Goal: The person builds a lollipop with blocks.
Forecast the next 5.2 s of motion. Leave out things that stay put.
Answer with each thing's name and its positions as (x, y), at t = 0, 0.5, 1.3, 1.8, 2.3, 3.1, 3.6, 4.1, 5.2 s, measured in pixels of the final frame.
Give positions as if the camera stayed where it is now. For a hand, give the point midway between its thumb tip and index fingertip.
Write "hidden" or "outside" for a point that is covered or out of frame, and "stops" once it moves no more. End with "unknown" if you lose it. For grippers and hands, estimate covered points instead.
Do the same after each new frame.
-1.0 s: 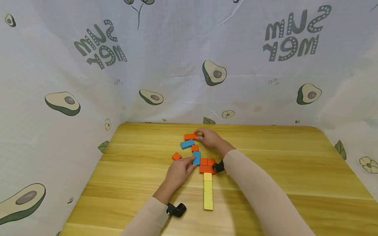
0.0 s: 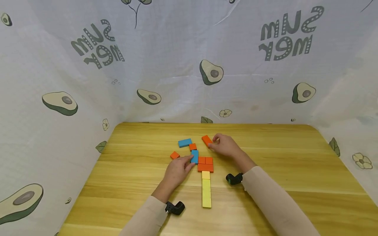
orange rectangular block: (207, 141) (208, 142) (217, 151) (217, 157) stops
left hand: (202, 161) (202, 160) (201, 160) (202, 160) (202, 161) (201, 161) (201, 161) (201, 161) (181, 157)
right hand: (217, 144) (215, 142) (225, 154) (225, 159) stops

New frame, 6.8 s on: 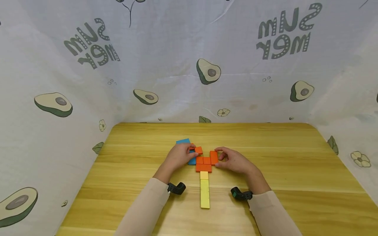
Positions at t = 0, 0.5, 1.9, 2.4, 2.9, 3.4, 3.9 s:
small orange square block: (198, 150) (201, 151) (208, 154) stops
left hand: (205, 152) (208, 152) (213, 154) (200, 147) (198, 147) (200, 146) (206, 147)

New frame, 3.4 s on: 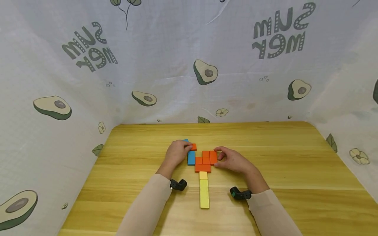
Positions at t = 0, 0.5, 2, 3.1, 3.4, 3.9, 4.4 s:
small orange square block: (194, 147) (198, 147) (199, 154) stops
blue rectangular block: (185, 140) (185, 140) (185, 140) (183, 143) (183, 144) (190, 144) (194, 145)
left hand: (199, 147) (205, 147) (206, 153) (183, 142) (185, 143) (191, 144) (196, 145)

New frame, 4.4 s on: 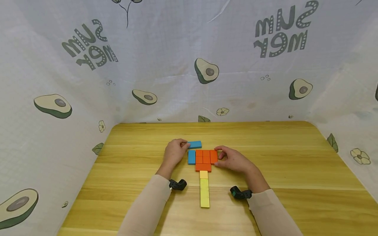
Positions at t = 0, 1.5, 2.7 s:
blue rectangular block: (195, 144) (202, 147) (202, 147)
left hand: (196, 144) (204, 146) unknown

